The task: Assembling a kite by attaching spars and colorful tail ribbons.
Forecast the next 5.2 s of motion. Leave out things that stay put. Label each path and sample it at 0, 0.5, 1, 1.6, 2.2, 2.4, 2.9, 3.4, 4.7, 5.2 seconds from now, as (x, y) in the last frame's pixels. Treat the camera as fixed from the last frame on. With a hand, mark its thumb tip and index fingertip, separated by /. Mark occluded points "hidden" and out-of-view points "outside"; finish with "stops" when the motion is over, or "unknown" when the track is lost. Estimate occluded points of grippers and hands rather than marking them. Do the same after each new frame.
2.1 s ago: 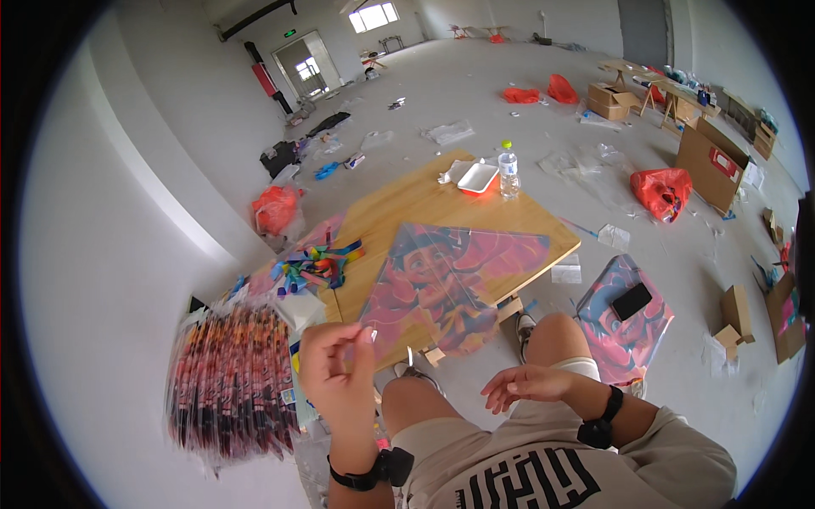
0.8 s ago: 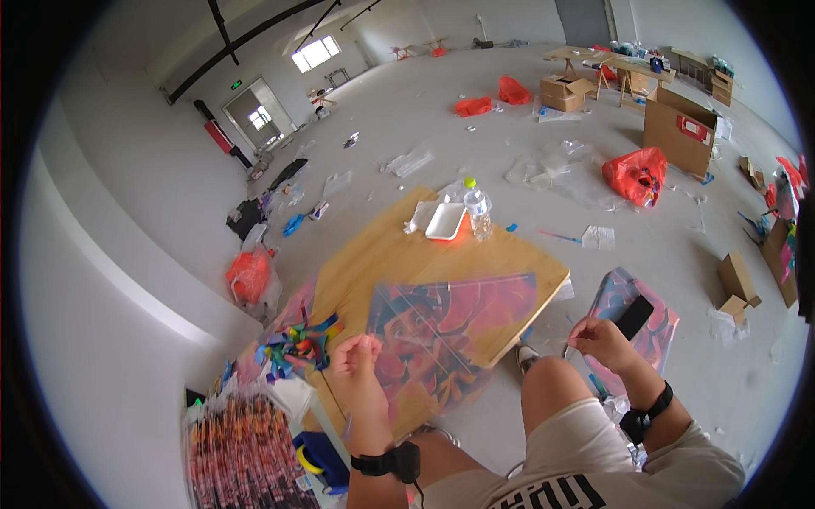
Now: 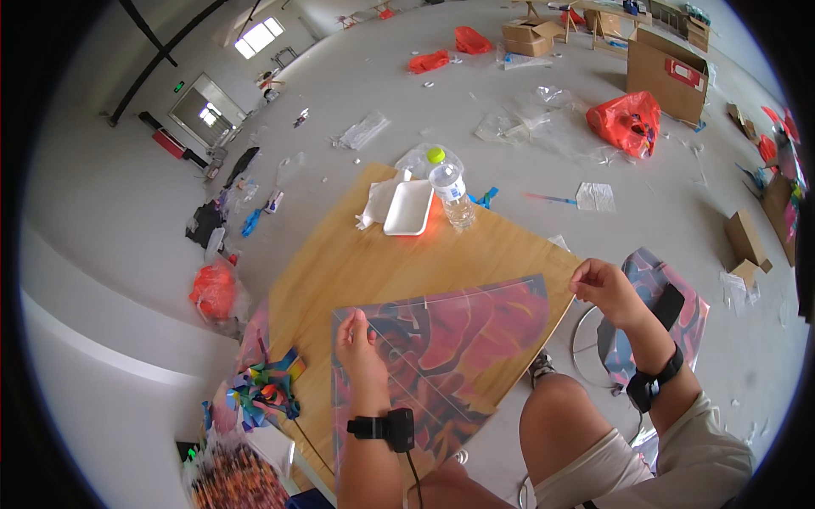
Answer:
long clear tape strip: (471, 302) (454, 288) (458, 291) (460, 295) (462, 294) (462, 294) (463, 295) (455, 295) hidden hidden
left hand: (358, 314)/(358, 313) (366, 300)/(365, 301) (378, 302)/(373, 305) (381, 307)/(376, 310) (383, 307)/(378, 310) (384, 307)/(378, 309) (384, 307)/(378, 309) (372, 312)/(367, 306) unknown
right hand: (573, 288)/(572, 283) (541, 269)/(542, 253) (537, 273)/(539, 258) (539, 279)/(541, 263) (538, 281)/(542, 265) (539, 282)/(542, 267) (538, 281)/(546, 271) (540, 284)/(553, 276) (453, 307)/(428, 299) (461, 313)/(438, 303)

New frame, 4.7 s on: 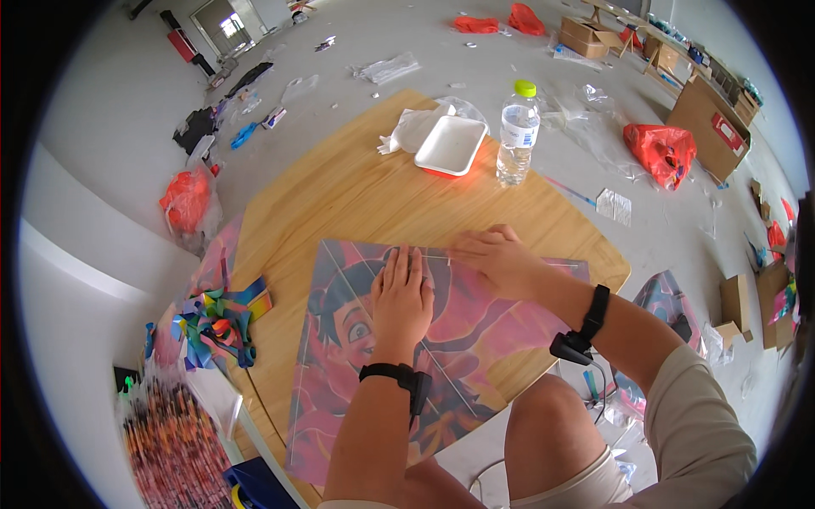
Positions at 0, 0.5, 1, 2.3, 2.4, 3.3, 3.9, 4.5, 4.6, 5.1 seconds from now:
short clear tape piece: hidden hidden hidden hidden hidden outside (292, 505) outside outside (508, 484)
right hand: (479, 273)/(453, 256) (487, 283)/(464, 264) (571, 289)/(553, 275) (536, 476)/(518, 472) (537, 472)/(519, 469) (549, 447)/(536, 450) (538, 453)/(525, 456) outside outside (532, 486)/(535, 483)

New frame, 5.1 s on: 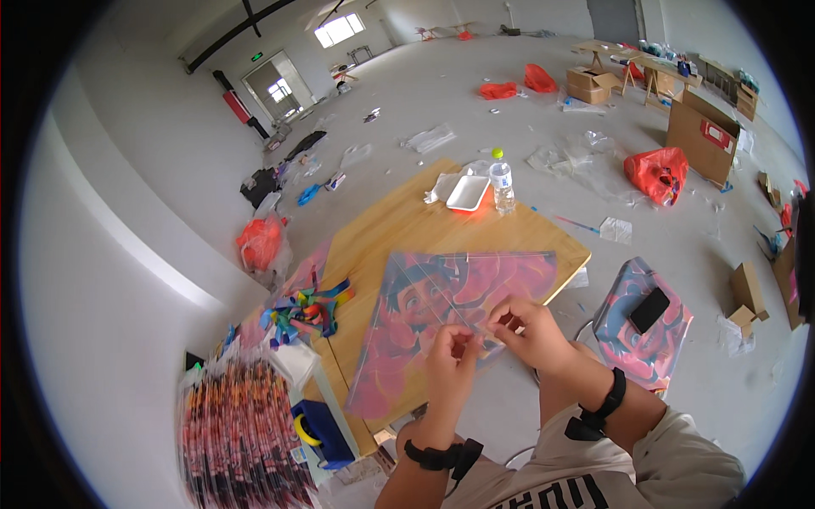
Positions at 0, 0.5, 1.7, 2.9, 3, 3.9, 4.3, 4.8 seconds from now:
short clear tape piece: (484, 332) (471, 256) (467, 267) (467, 266) (467, 267) (468, 262) (468, 262) hidden
left hand: (480, 335)/(468, 331) (473, 263)/(462, 263) (465, 271)/(454, 268) (465, 272)/(455, 269) (465, 272)/(456, 269) (467, 280)/(467, 264) (470, 280)/(469, 268) (367, 365)/(365, 348)
right hand: (496, 329)/(495, 322) (479, 248)/(479, 242) (473, 260)/(474, 252) (472, 261)/(474, 254) (472, 261)/(475, 254) (476, 257)/(477, 254) (475, 267)/(474, 260) (469, 265)/(474, 242)

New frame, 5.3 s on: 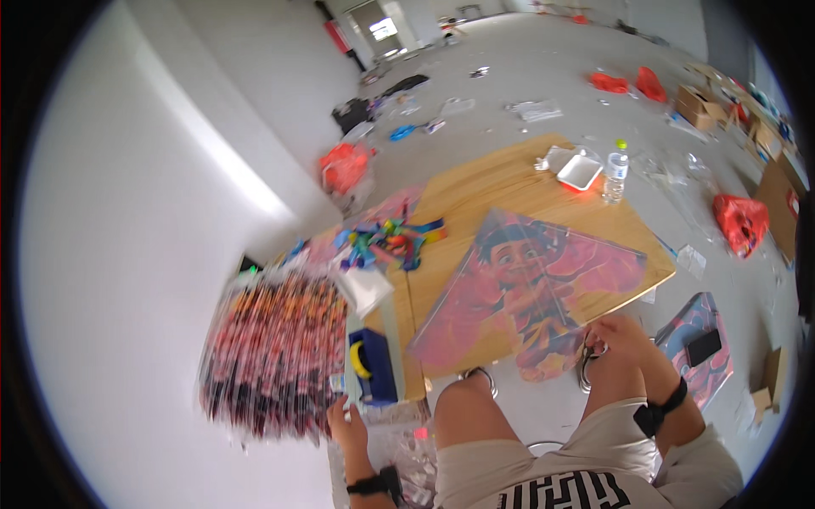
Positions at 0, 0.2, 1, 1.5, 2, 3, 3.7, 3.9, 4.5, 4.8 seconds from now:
short clear tape piece: hidden hidden (369, 400) (369, 406) (489, 397) (571, 251) (562, 230) (558, 232) stops
left hand: (354, 405)/(347, 395) (360, 391)/(358, 385) (366, 400)/(373, 405) (378, 408)/(375, 412) (480, 399)/(479, 390) (566, 262)/(559, 259) (560, 237)/(549, 230) (556, 238)/(544, 233) stops
right hand: (596, 324)/(589, 329) (604, 356)/(596, 361) (609, 356)/(603, 361) (600, 357)/(595, 363) (546, 387)/(542, 370) (581, 245)/(581, 239) (568, 226)/(568, 208) (565, 228)/(566, 213) (563, 232)/(565, 221) (564, 233)/(565, 223)

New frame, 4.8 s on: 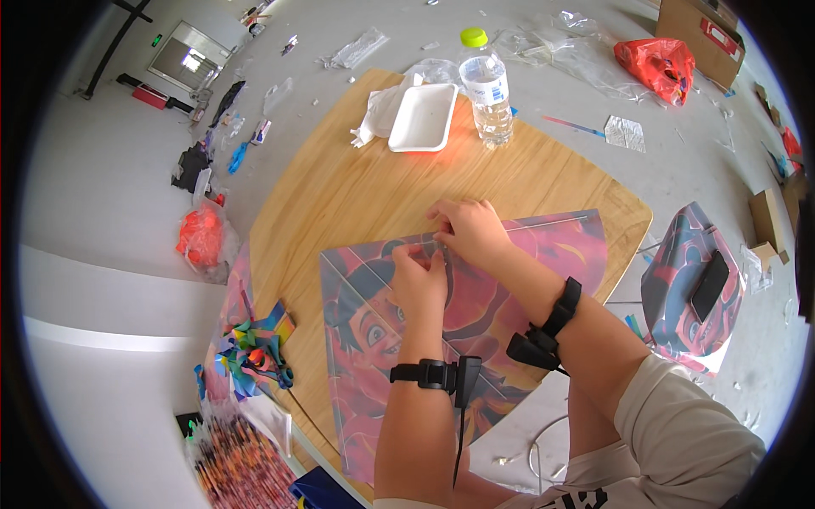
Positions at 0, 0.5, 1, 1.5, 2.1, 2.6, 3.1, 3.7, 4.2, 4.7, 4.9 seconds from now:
pink cartoon-printed kite: (446, 326) (446, 326) (446, 326) (446, 326) (429, 332) (425, 302) (410, 297) (401, 284) (391, 281) stops
left hand: (440, 254)/(416, 251) (435, 271)/(420, 259) (426, 277)/(436, 251) (377, 406)/(377, 383) (496, 409)/(465, 389) (483, 374)/(449, 348) (468, 361)/(434, 335) (457, 342)/(422, 316) (444, 330)/(411, 304) (458, 332)/(417, 314) (463, 332)/(420, 315)
right hand: (443, 236)/(437, 220) (445, 217)/(446, 211) (460, 249)/(447, 232) (461, 273)/(445, 241) unknown

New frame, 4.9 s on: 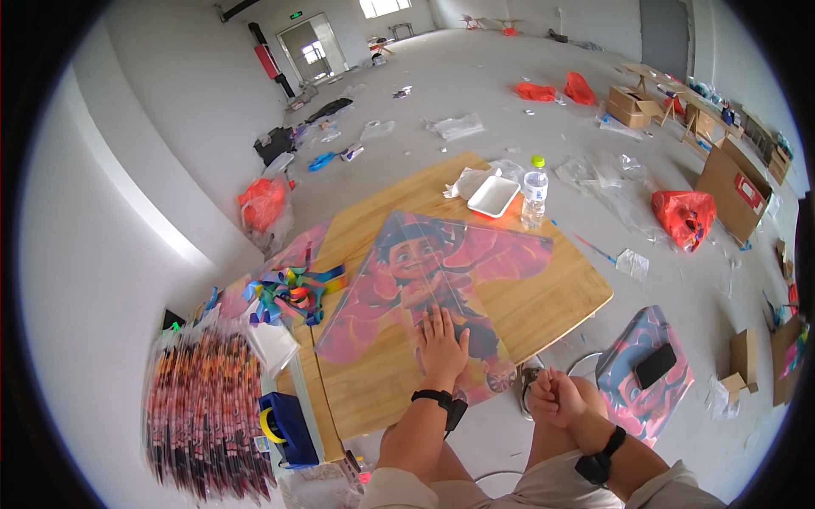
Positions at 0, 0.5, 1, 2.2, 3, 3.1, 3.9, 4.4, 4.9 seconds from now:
rainbow tail ribbon: hidden hidden hidden (289, 319) (282, 318) (280, 319) (228, 290) (272, 364) outside
left hand: (466, 331)/(443, 310) (447, 323)/(423, 303) (314, 335)/(312, 329) (298, 325)/(293, 325) (286, 327)/(281, 326) (282, 328)/(278, 327) (200, 281)/(205, 281) (294, 406)/(296, 401) (437, 502)/(425, 490)
right hand: (553, 367)/(550, 389) (549, 365)/(546, 385) (543, 361)/(542, 383) (525, 355)/(527, 375) (523, 354)/(526, 374) (522, 354)/(525, 374) (520, 358)/(523, 374) (471, 410)/(472, 400) outside/(437, 502)

